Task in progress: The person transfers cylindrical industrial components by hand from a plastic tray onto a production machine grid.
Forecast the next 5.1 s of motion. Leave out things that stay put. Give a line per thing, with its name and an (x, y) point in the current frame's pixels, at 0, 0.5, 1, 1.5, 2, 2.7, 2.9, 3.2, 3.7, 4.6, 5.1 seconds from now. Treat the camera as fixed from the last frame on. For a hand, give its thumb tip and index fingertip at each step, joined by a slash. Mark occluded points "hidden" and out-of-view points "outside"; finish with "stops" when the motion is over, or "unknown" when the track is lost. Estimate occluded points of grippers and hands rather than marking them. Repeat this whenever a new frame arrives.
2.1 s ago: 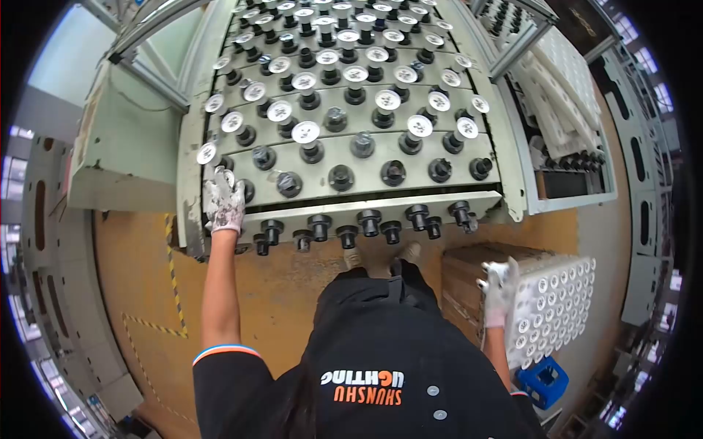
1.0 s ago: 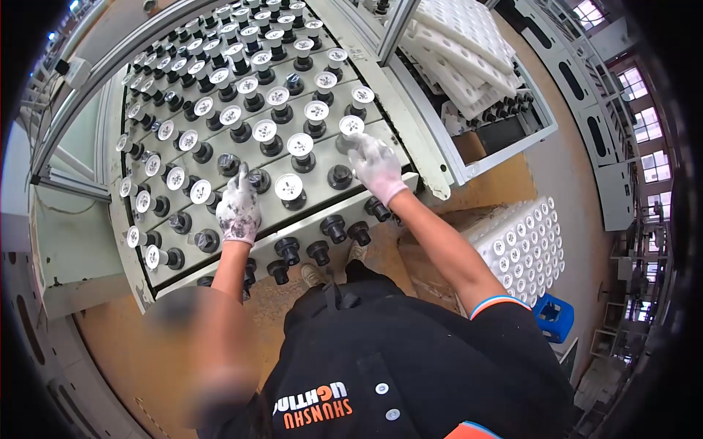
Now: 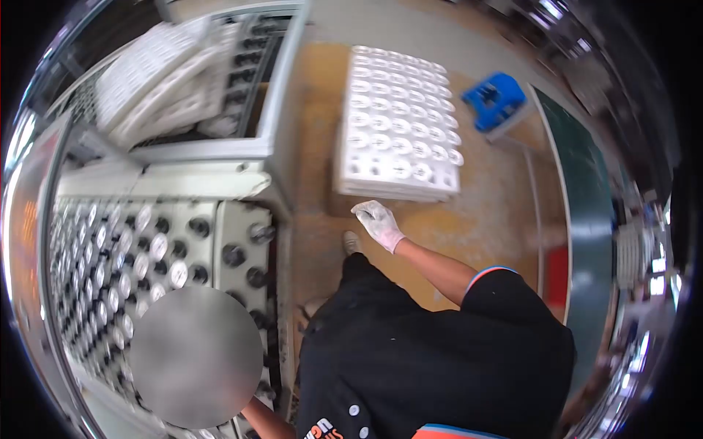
white lamp cup: (401, 169) (401, 169) (411, 167) (252, 262) outside (239, 426) (230, 429) (195, 418) stops
white lamp cup: hidden (455, 154) (439, 153) (378, 174) (275, 213) (169, 224) (170, 226) (152, 236) stops
white lamp cup: (422, 171) (422, 171) (371, 256) (306, 351) (255, 417) (256, 419) (236, 407) (215, 402) (213, 393) (186, 386) (186, 386)
white lamp cup: hidden hidden hidden hidden (300, 217) hidden hidden hidden (200, 313) hidden hidden
left hand: (189, 342)/(169, 340) (410, 180)/(411, 154) (422, 186)/(430, 164) (270, 255)/(246, 248) (234, 423)/(238, 436) (240, 425)/outside (224, 417)/(225, 438) (201, 390)/(185, 406) (202, 379)/(186, 384) (355, 180)/(347, 166) (379, 160)/(381, 138)
right hand: (359, 214)/(354, 213) (446, 168)/(449, 151) (436, 165)/(431, 145) (419, 151)/(428, 133) (280, 215)/(272, 191) (183, 226)/(165, 217) (187, 230)/(167, 219) (183, 218)/(161, 197) (203, 319)/(193, 322) (407, 166)/(404, 158) (399, 160)/(391, 136)

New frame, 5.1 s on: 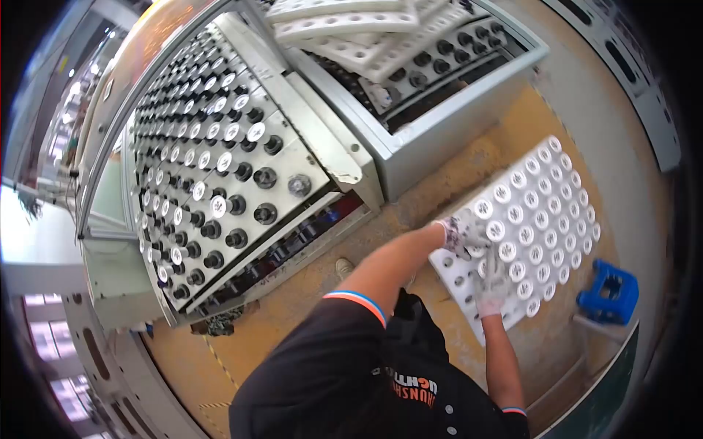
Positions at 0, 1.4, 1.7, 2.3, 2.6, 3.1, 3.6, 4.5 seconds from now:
white lamp cup: (470, 225) (156, 278) (153, 278) (141, 268) stops
white lamp cup: (497, 283) (262, 209) (241, 154) (227, 158) stops
white lamp cup: (476, 248) hidden hidden hidden hidden (164, 279) hidden hidden
white lamp cup: (487, 267) hidden hidden hidden (180, 215) (189, 217) hidden hidden
white lamp cup: hidden hidden hidden hidden hidden hidden (471, 225) (493, 204)
white lamp cup: hidden hidden hidden hidden hidden hidden (515, 332) (537, 295)
white lamp cup: hidden hidden hidden hidden hidden hidden (484, 248) (502, 225)
white lamp cup: hidden hidden hidden hidden hidden hidden (510, 314) (527, 284)
left hand: (462, 257)/(484, 242) (163, 274)/(156, 271) (160, 276)/(147, 274) (160, 273)/(143, 269) (166, 271)/(147, 265) (164, 267)/(148, 265) (171, 251)/(161, 246) (489, 240)/(510, 227)
right hand: (474, 275)/(491, 250) (265, 210)/(270, 181) (246, 171)/(243, 149) (238, 170)/(241, 141) (175, 221)/(175, 218) (188, 232)/(190, 220) (370, 266)/(370, 259) (514, 293)/(529, 273)

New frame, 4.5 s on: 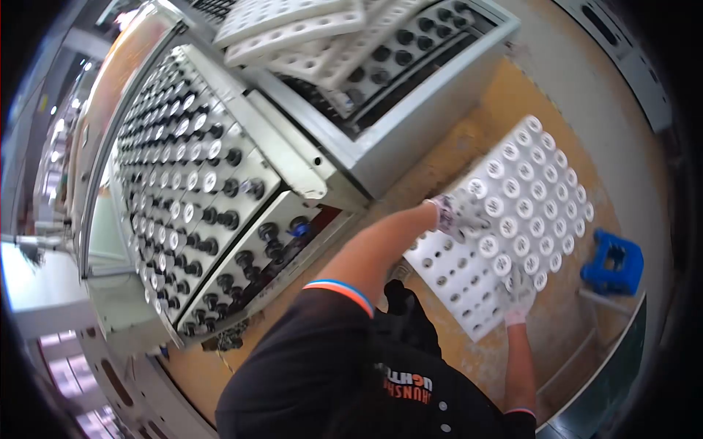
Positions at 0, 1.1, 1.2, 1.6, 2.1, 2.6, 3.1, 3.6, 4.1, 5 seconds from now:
white lamp cup: (464, 203) (168, 273) (174, 269) (164, 264) stops
white lamp cup: (523, 292) (315, 252) (252, 246) (197, 217) (196, 208) stops
white lamp cup: (475, 225) hidden hidden hidden (183, 244) (189, 234) hidden hidden hidden (188, 225)
white lamp cup: (512, 280) (330, 269) (268, 263) (252, 241) (234, 215) (246, 233) (239, 222) stops
white lamp cup: hidden hidden hidden hidden hidden hidden (480, 185) (480, 185) (482, 184) (167, 340)
white lamp cup: hidden hidden hidden hidden hidden hidden (503, 264) (503, 264) (500, 260) (384, 250)
white lamp cup: hidden hidden hidden hidden hidden hidden (496, 206) (496, 206) (495, 204) (180, 333)
left hand: (466, 240)/(488, 222) (180, 269)/(168, 264) (185, 265)/(174, 259) (183, 271)/(163, 261) (193, 230)/(174, 216) (198, 223)/(179, 208) (196, 229)/(181, 217) (477, 215)/(490, 187) (486, 220)/(509, 204) (164, 331)/(161, 340)
right hand: (502, 288)/(516, 266) (337, 243)/(348, 217) (276, 240)/(278, 211) (212, 222)/(201, 205) (237, 208)/(233, 187) (250, 236)/(246, 232) (285, 247)/(287, 225) (478, 257)/(496, 235) (476, 254)/(494, 232) (376, 256)/(384, 236)

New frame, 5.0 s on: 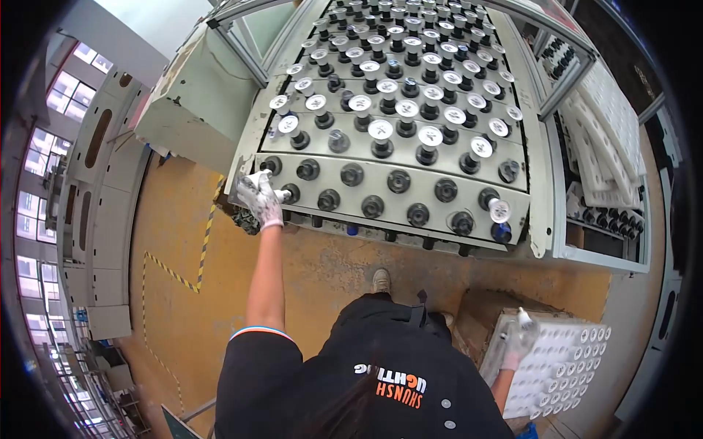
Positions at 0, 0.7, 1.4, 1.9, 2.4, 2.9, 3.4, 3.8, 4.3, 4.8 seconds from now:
white lamp cup: (250, 184) (255, 161) (263, 138) stops
white lamp cup: (525, 324) (455, 188) (455, 161) stops
white lamp cup: (279, 195) (288, 175) (297, 155) (302, 155) hidden hidden hidden hidden (306, 129) (306, 129)
white lamp cup: hidden hidden (447, 224) (388, 159) (402, 139) stops
white lamp cup: hidden hidden hidden hidden (561, 372) (561, 372) (563, 371) (563, 384) (441, 256) (278, 152)
white lamp cup: hidden hidden hidden hidden (537, 415) (537, 415) (536, 411) (535, 406) (548, 395) (460, 226)
white lamp cup: hidden hidden hidden hidden (554, 387) (554, 387) (555, 386) (525, 358) (438, 281) hidden
white lamp cup: hidden hidden hidden hidden (546, 402) (546, 402) (544, 398) (534, 376) (508, 328) (452, 244)
left hand: (263, 174)/(240, 175) (269, 168)/(250, 148) (311, 144)/(304, 119) (315, 145)/(310, 128) (327, 132)/(321, 118) (529, 321)/(537, 313) (549, 391)/(560, 390) (552, 395)/(565, 392) (453, 262)/(445, 242) (288, 159)/(276, 143)
right hand: (517, 322)/(534, 316) (446, 198)/(460, 182) (448, 213)/(455, 194) (383, 162)/(382, 155) (450, 255)/(452, 244) (537, 409)/(543, 410) (540, 399)/(551, 395) (535, 394)/(548, 394) (542, 383)/(556, 383) (458, 228)/(474, 204)

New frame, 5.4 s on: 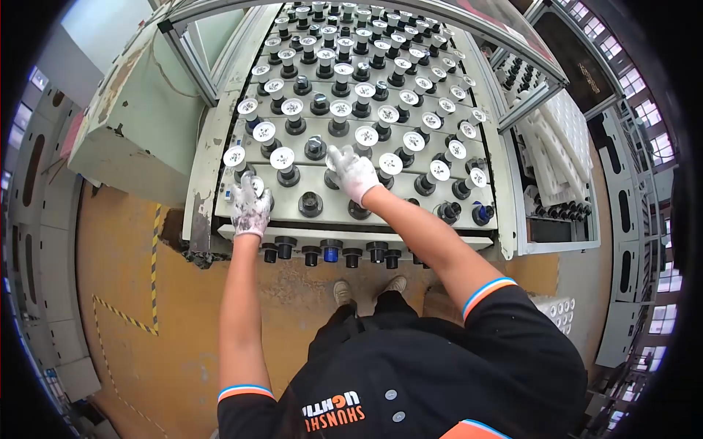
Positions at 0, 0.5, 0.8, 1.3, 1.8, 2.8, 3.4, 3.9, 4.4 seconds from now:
white lamp cup: (255, 187) (263, 173) stops
white lamp cup: (338, 159) (354, 146) stops
white lamp cup: hidden (292, 184) (317, 180) hidden hidden hidden (337, 167) stops
white lamp cup: (397, 222) (351, 185) (353, 182) hidden hidden hidden (388, 168) stops
white lamp cup: (553, 309) (553, 309) (553, 309) (553, 309) (553, 309) (567, 311) (433, 216) (431, 179) (448, 174)
white lamp cup: (537, 376) (537, 376) (537, 376) (537, 376) (537, 376) (536, 371) (539, 346) (520, 232) (493, 189)
white lamp cup: (550, 324) (550, 324) (550, 324) (550, 324) (550, 324) (564, 322) (416, 238) (397, 244) (376, 251)
white lamp cup: (541, 364) (541, 364) (541, 364) (541, 364) (541, 364) (535, 363) (522, 349) (508, 251) hidden
left hand: (267, 190)/(247, 173) (304, 172)/(290, 140) (328, 178)/(322, 148) (353, 164)/(351, 145) (531, 311)/(535, 304) (564, 330)/(570, 317) (428, 215)/(406, 198) (424, 188)/(416, 167) (365, 235)/(338, 224)
right hand: (334, 174)/(333, 151) (348, 193)/(348, 190) (342, 197)/(344, 190) (473, 296)/(473, 293) (544, 372)/(548, 367) (532, 363)/(541, 359) (533, 341)/(543, 339) (509, 232)/(521, 217) (479, 191)/(487, 175)

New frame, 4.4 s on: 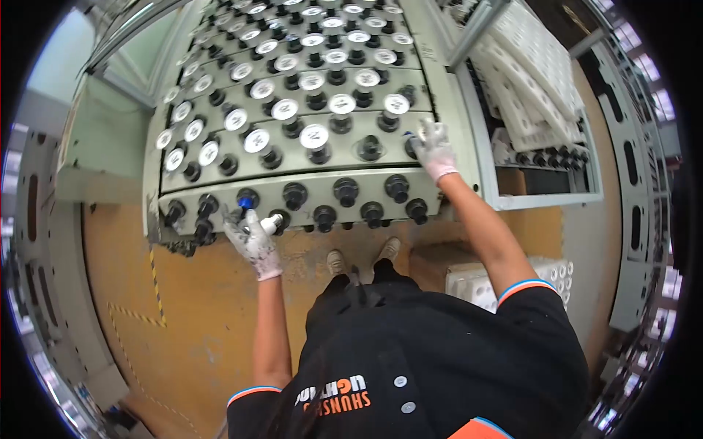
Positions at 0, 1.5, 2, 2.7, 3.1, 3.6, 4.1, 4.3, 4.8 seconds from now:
white lamp cup: (426, 134) hidden hidden hidden (425, 110) stops
white lamp cup: (269, 224) hidden hidden hidden (284, 163) stops
white lamp cup: (556, 276) (556, 276) (556, 276) (558, 277) (518, 257) (212, 192) (234, 167) stops
white lamp cup: (537, 326) (537, 326) (537, 326) (534, 322) (536, 314) (483, 241) (346, 157) (346, 155) (350, 148)
white lamp cup: (553, 292) (553, 292) (553, 292) (557, 289) (520, 276) (225, 212) (193, 195) (181, 189) (160, 177)
white lamp cup: (541, 312) (541, 312) (541, 312) (536, 309) (515, 292) (471, 258) (418, 238) (381, 224) (277, 186)
left hand: (250, 210)/(226, 203) (374, 211)/(361, 183) (549, 293)/(564, 283) (547, 298)/(559, 294) (525, 277)/(528, 256) (220, 191)/(199, 180) (244, 172)/(234, 152) (229, 182)/(203, 157) (166, 166)/(156, 148)
right hand: (414, 139)/(421, 119) (504, 270)/(513, 255) (543, 315)/(547, 305) (531, 308)/(542, 303) (530, 309)/(542, 300) (476, 239)/(494, 228) (342, 165)/(348, 141) (341, 163)/(343, 137) (277, 176)/(267, 154)

